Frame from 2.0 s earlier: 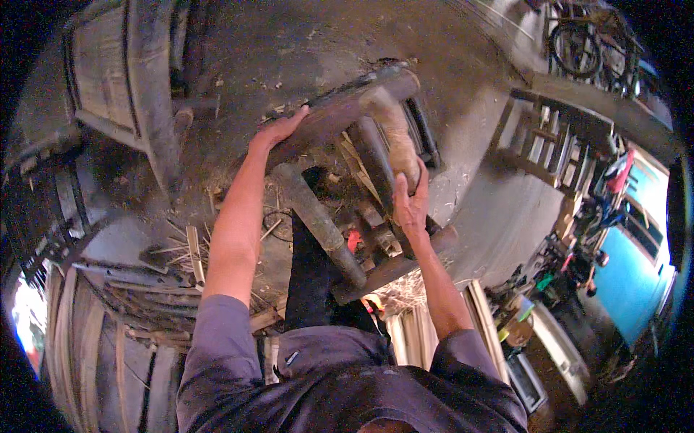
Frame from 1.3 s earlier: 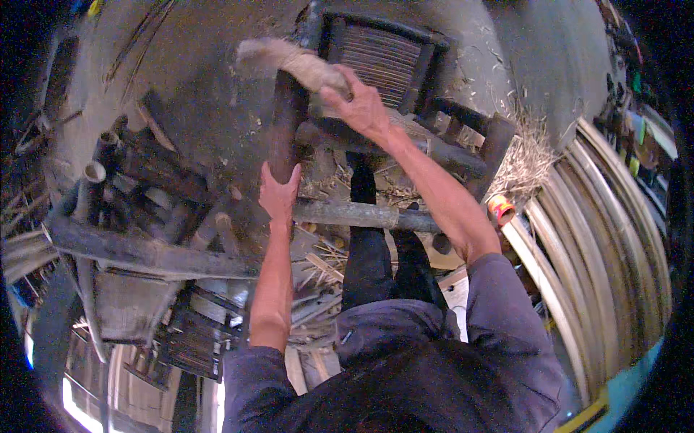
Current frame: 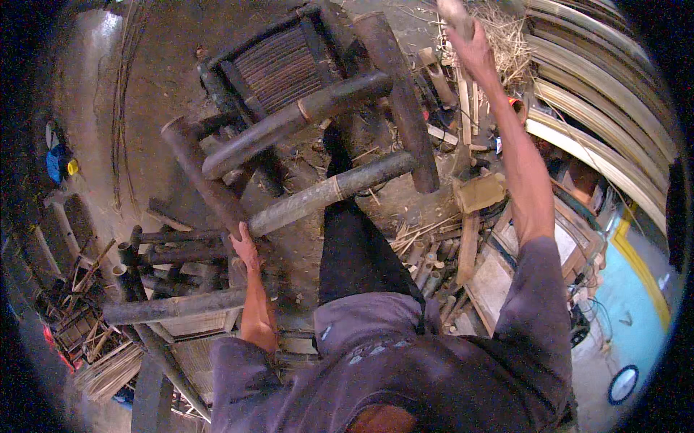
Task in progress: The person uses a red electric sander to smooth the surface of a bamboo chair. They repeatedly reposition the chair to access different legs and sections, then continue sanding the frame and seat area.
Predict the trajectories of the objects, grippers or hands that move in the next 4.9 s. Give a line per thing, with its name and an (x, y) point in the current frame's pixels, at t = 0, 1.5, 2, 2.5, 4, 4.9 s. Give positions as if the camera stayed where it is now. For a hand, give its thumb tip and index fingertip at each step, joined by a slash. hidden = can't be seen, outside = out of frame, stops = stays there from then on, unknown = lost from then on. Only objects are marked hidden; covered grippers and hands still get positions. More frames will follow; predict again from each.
dark bamboo chair: (298, 124) (334, 98) (336, 92) (329, 94) (306, 117) (306, 117)
wooden mallet: (457, 17) (445, 188) (442, 180) hidden hidden hidden
red electric power tool: (405, 103) (405, 103) (405, 103) (397, 99) (479, 210) (463, 221)
left hand: (243, 222)/(233, 230) (394, 105)/(358, 106) (393, 104)/(354, 102) (394, 106)/(358, 103) (435, 170)/(451, 181) (451, 188)/(450, 195)
right hand: (447, 29)/(470, 19) (442, 204)/(453, 204) (442, 191)/(447, 186) (406, 116)/(404, 98) (481, 253)/(486, 220) (465, 253)/(468, 224)

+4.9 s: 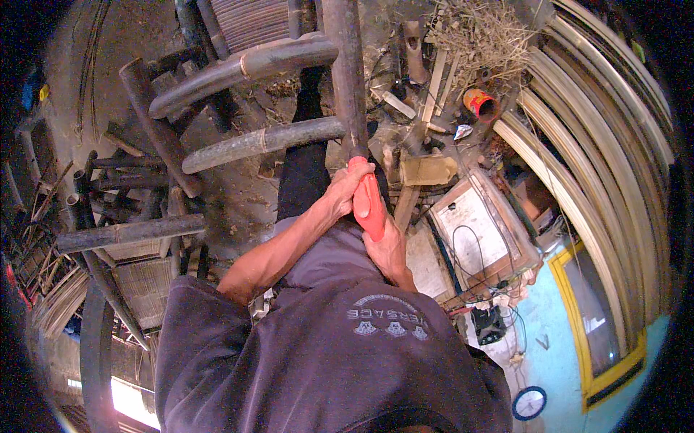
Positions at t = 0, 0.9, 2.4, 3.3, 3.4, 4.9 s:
red electric power tool: (368, 201) (361, 199) (362, 178) (399, 130) (399, 125) (371, 77)
left hand: (372, 165)/(371, 171) (363, 163)/(365, 172) (358, 135)/(360, 142) (397, 79)/(399, 89) (396, 74)/(397, 83) (369, 46)/(376, 56)
right hand: (368, 229)/(378, 204) (362, 226)/(375, 198) (369, 197)/(372, 168) (406, 165)/(410, 165) (406, 159)/(410, 160) (387, 111)/(399, 110)

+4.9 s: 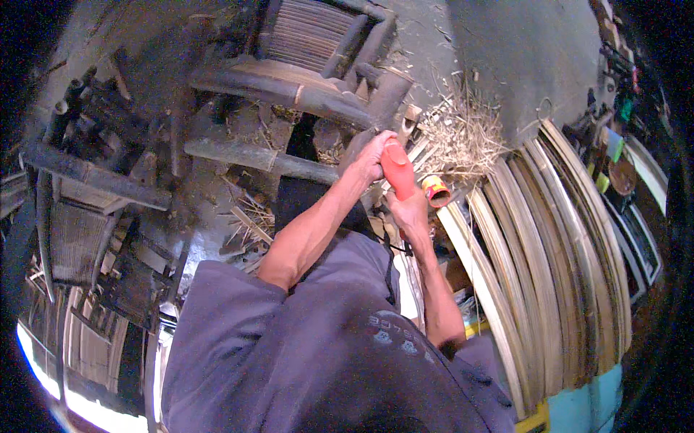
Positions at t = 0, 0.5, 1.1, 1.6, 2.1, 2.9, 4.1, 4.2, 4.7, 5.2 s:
red electric power tool: (397, 169) (397, 153) (421, 185) (342, 206) (269, 212) (197, 117) (197, 101) (196, 97) (199, 93) (188, 162)
left hand: (393, 132)/(394, 142) (393, 121)/(392, 128) (415, 144)/(417, 155) (341, 162)/(345, 171) (261, 168)/(273, 174) (193, 81)/(199, 88) (194, 70)/(199, 77) (192, 69)/(197, 75) (198, 65)/(205, 69) (178, 125)/(193, 129)
right hand: (390, 191)/(395, 192) (392, 177)/(396, 175) (414, 217)/(417, 210) (340, 243)/(348, 220) (269, 246)/(274, 216) (191, 150)/(201, 135) (185, 127)/(199, 113) (191, 122)/(204, 109) (183, 121)/(193, 108) (189, 195)/(191, 174)

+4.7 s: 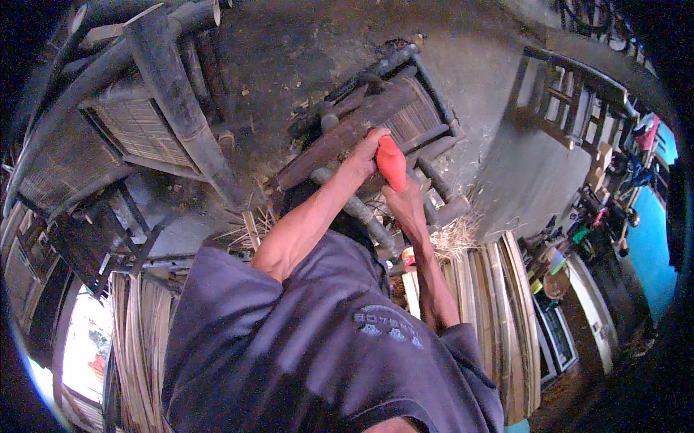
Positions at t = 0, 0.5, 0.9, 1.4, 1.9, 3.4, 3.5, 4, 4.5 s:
red electric power tool: (390, 162) (362, 211) (325, 221) (323, 219) (320, 218) (310, 207) stops
left hand: (387, 129)/(387, 134) (361, 173)/(366, 182) (325, 191)/(328, 197) (323, 189)/(326, 194) (319, 185)/(323, 192) (313, 176)/(316, 182) stops
right hand: (387, 186)/(391, 178) (364, 242)/(367, 225) (331, 250)/(336, 223) (327, 243)/(333, 223) (322, 244)/(330, 224) (315, 235)/(328, 203) stops

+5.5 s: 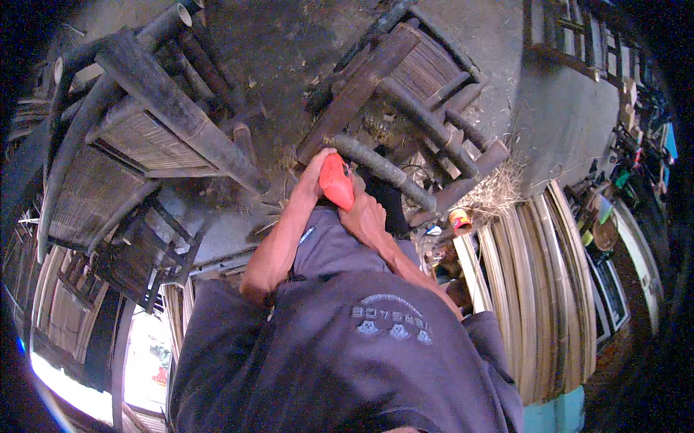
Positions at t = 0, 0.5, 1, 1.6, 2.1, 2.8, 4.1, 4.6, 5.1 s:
dark bamboo chair: (403, 114) (403, 114) (403, 114) (403, 114) (403, 114) (402, 112) (418, 122) (424, 133) (433, 128)
red electric power tool: (336, 181) (338, 181) (342, 184) (343, 179) (343, 180) (338, 172) (403, 288) (326, 283) (316, 279)
left hand: (333, 147)/(339, 156) (333, 146)/(339, 154) (327, 153)/(340, 157) (333, 154)/(310, 131) (332, 154)/(311, 131) (330, 153)/(309, 134) (330, 136)/(324, 126) (432, 188)/(423, 178) (449, 171)/(434, 160)
right hand: (345, 206)/(355, 174) (348, 210)/(354, 172) (355, 210)/(359, 173) (350, 211)/(358, 177) (350, 213)/(355, 180) (346, 202)/(354, 171) (390, 294)/(394, 294) (327, 271)/(327, 271) (320, 268)/(317, 268)

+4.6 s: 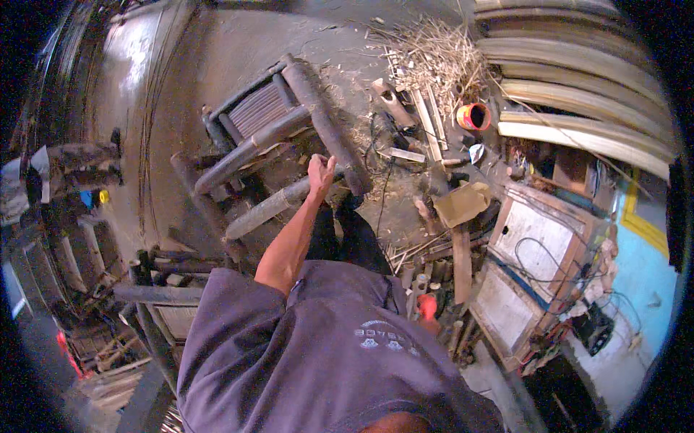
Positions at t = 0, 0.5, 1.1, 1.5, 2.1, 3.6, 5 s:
dark bamboo chair: (266, 152) (287, 128) (286, 116) (248, 107) (220, 151) (200, 189) (241, 176)
red electric power tool: (427, 309) (391, 319) (373, 326) (407, 287) (430, 246) (428, 241) (430, 218)
left hand: (329, 158)/(318, 162) (330, 128)/(326, 137) (281, 100)/(299, 102) (206, 102)/(235, 89) (171, 218)/(187, 213) (214, 166)/(211, 178) (293, 115)/(272, 131)
right hand: (416, 299)/(418, 297) (384, 306)/(383, 309) (365, 311)/(367, 315) (394, 285)/(396, 287) (428, 262)/(430, 261) (423, 253)/(426, 259) (432, 244)/(435, 242)

